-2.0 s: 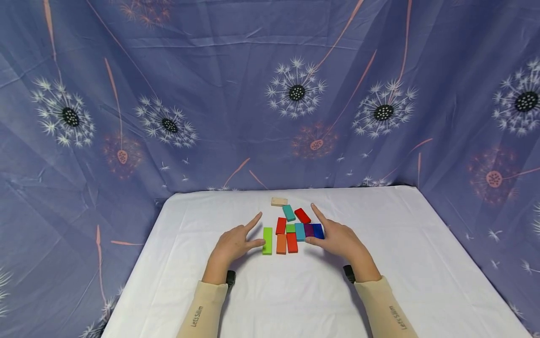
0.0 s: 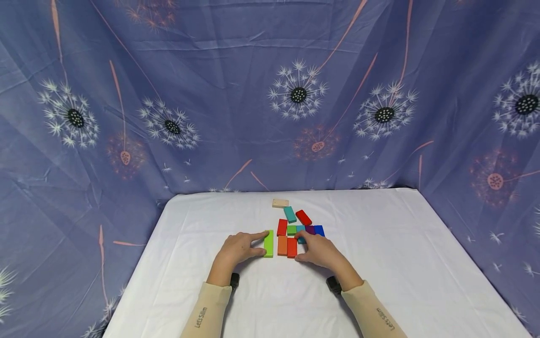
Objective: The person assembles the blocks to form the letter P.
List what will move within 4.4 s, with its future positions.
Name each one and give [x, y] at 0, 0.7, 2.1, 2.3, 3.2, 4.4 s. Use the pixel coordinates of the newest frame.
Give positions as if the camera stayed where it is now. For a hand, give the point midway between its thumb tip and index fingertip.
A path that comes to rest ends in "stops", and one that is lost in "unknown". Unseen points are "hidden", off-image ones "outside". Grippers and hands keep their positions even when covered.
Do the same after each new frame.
red rectangular block: [292, 247] [291, 240] [270, 222] [269, 225] stops
right hand: [294, 252] [295, 243] [272, 223] [271, 227] [272, 230] [289, 214]

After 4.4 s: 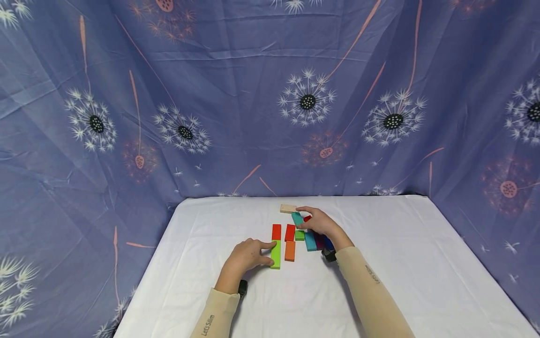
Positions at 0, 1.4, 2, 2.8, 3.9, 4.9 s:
teal rectangular block: [298, 220] [299, 217] [285, 211] [278, 214] stops
right hand: [297, 219] [300, 218] [286, 214] [278, 216] [282, 216] [291, 234]

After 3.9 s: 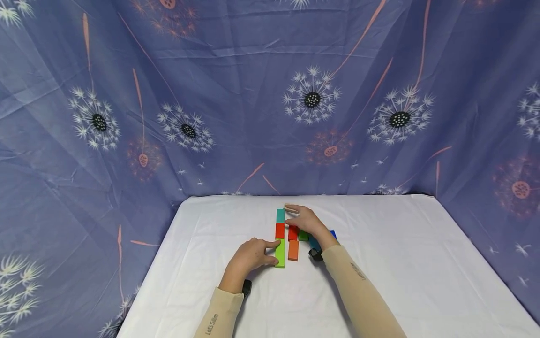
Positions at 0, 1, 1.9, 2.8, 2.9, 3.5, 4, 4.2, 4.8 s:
red rectangular block: [293, 233] [293, 233] [294, 227] [290, 246] [289, 248] [281, 274] stops
right hand: [285, 215] [295, 233] [296, 230] [290, 248] [289, 251] [281, 281] [282, 283] [283, 284] [281, 278]

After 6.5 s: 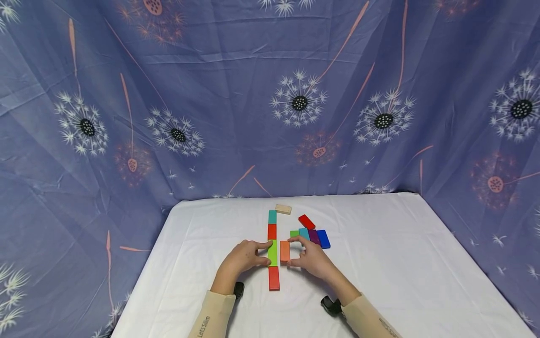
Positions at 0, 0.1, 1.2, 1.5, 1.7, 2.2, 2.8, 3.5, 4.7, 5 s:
orange rectangular block: [285, 251] [284, 253] [276, 306] stops
right hand: [287, 255] [287, 256] [278, 312] [280, 313] [282, 310] [280, 311] [279, 310] [286, 268] [290, 204] [290, 207]

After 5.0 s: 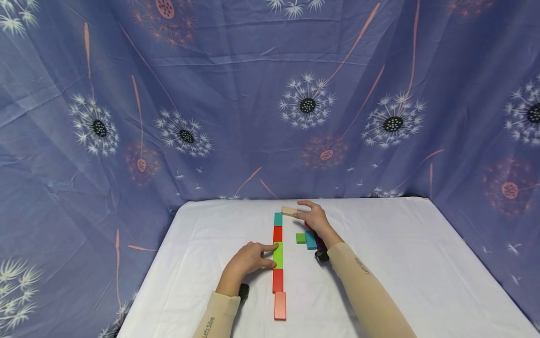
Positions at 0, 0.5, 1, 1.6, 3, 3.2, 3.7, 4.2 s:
right hand: [297, 209] [296, 213] [297, 215] [299, 214] [301, 210] [310, 209] [320, 216] [321, 228]

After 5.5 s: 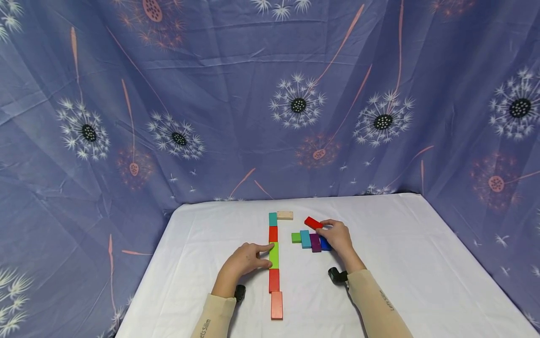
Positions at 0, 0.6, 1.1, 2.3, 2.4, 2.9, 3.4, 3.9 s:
red rectangular block: [313, 223] [311, 217] [307, 214] [301, 216] stops
right hand: [321, 229] [319, 222] [314, 216] [308, 217] [308, 216] [310, 213] [318, 218] [319, 231]

